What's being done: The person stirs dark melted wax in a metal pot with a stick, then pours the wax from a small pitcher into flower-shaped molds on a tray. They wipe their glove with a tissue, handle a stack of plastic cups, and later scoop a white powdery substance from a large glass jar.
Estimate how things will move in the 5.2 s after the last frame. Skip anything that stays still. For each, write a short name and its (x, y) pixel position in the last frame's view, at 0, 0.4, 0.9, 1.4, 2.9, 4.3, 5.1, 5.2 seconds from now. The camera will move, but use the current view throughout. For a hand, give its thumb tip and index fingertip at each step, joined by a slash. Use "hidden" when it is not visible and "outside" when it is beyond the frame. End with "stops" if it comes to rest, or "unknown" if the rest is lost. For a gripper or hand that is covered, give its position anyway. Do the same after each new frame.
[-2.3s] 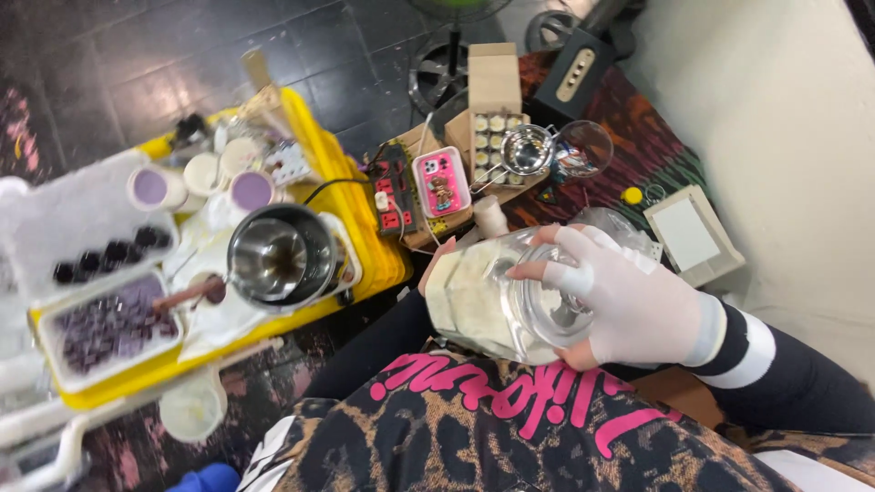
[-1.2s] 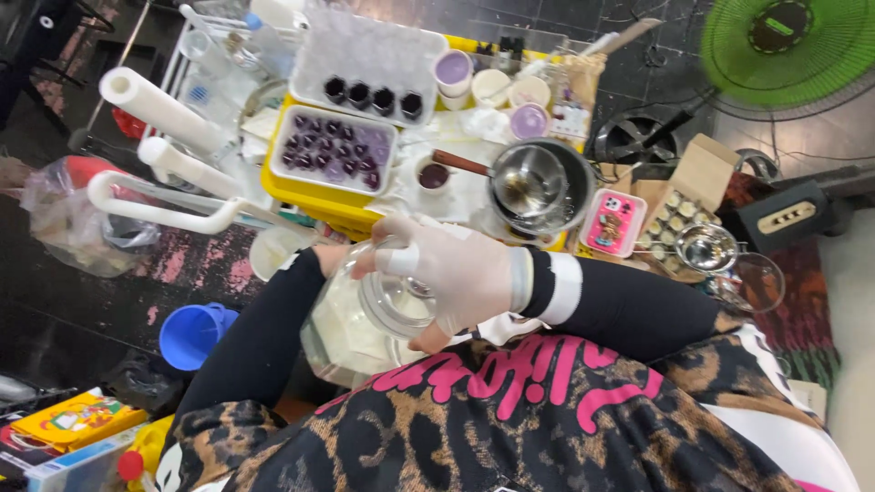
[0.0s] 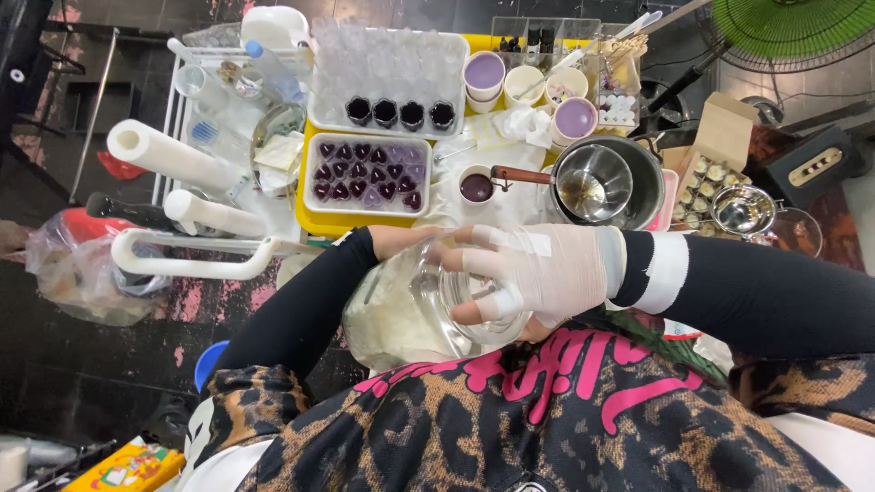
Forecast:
large glass jar of white powder: (421, 303) (432, 305) (407, 289) (378, 289) (327, 274) (289, 291) stops
round clear jar lid: (481, 287) (499, 293) (472, 276) (430, 278) (494, 244) (442, 148) (462, 146) (462, 147)
metal spoon: hidden hidden hidden hidden (341, 266) (301, 280) stops
left hand: (438, 233)/(450, 245) (453, 230)/(463, 257) (444, 257)/(477, 233) (412, 225)/(432, 225) (348, 237)/(368, 255) (300, 246)/(330, 268) (304, 243)/(331, 265) (310, 266)/(333, 268)
right hand: (527, 333)/(454, 315) (544, 326)/(477, 332) (467, 341)/(444, 232) (465, 336)/(397, 267) (466, 267)/(522, 237) (424, 173)/(459, 154) (448, 176)/(474, 157) (448, 178)/(474, 159)

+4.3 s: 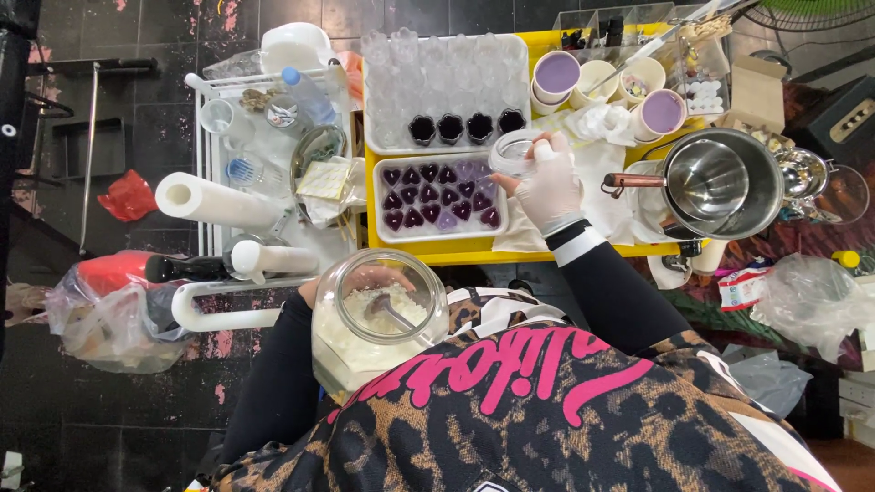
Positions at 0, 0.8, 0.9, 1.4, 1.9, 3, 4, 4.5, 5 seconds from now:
large glass jar of white powder: (377, 321) (379, 317) (379, 317) (380, 316) (380, 316) (385, 307) (404, 297) (462, 296) (480, 293)
round clear jar lid: (517, 156) (528, 149) (528, 150) (538, 146) (555, 143) (555, 142) (557, 150) stops
metal spoon: (387, 309) (389, 305) (389, 305) (390, 304) (390, 302) (395, 297) (417, 285) hidden hidden
left hand: (383, 275)/(410, 291) (386, 272)/(412, 288) (392, 292)/(411, 290) (392, 271)/(411, 288) (390, 272)/(412, 286) (394, 290)/(416, 280) (416, 248)/(439, 256) (488, 242)/(507, 243) (501, 227)/(512, 243)
right hand: (494, 182)/(530, 158) (511, 180)/(537, 158) (511, 182)/(538, 160) (516, 181)/(548, 162) (527, 173)/(560, 158) (529, 177)/(558, 143) (545, 267)/(546, 265) (545, 317)/(538, 313) (595, 310)/(575, 295)

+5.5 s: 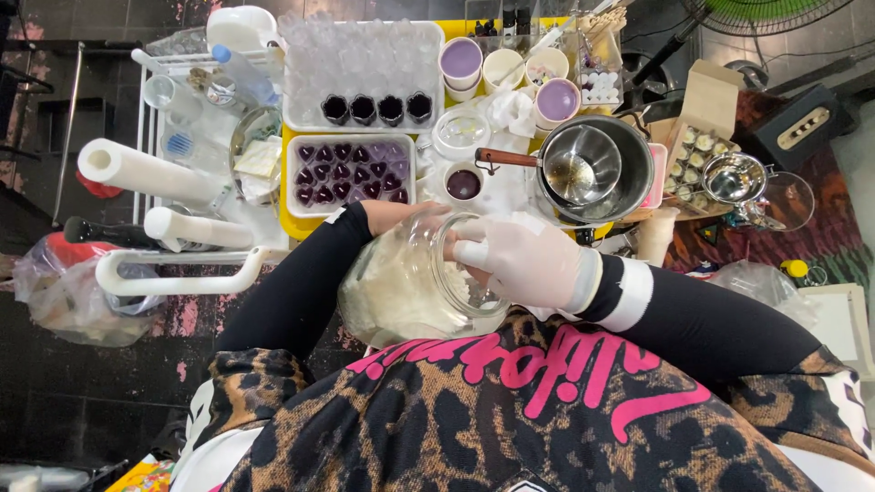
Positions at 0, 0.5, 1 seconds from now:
right hand: (477, 274)/(451, 260) (489, 286)/(463, 272) (486, 251)/(476, 245)

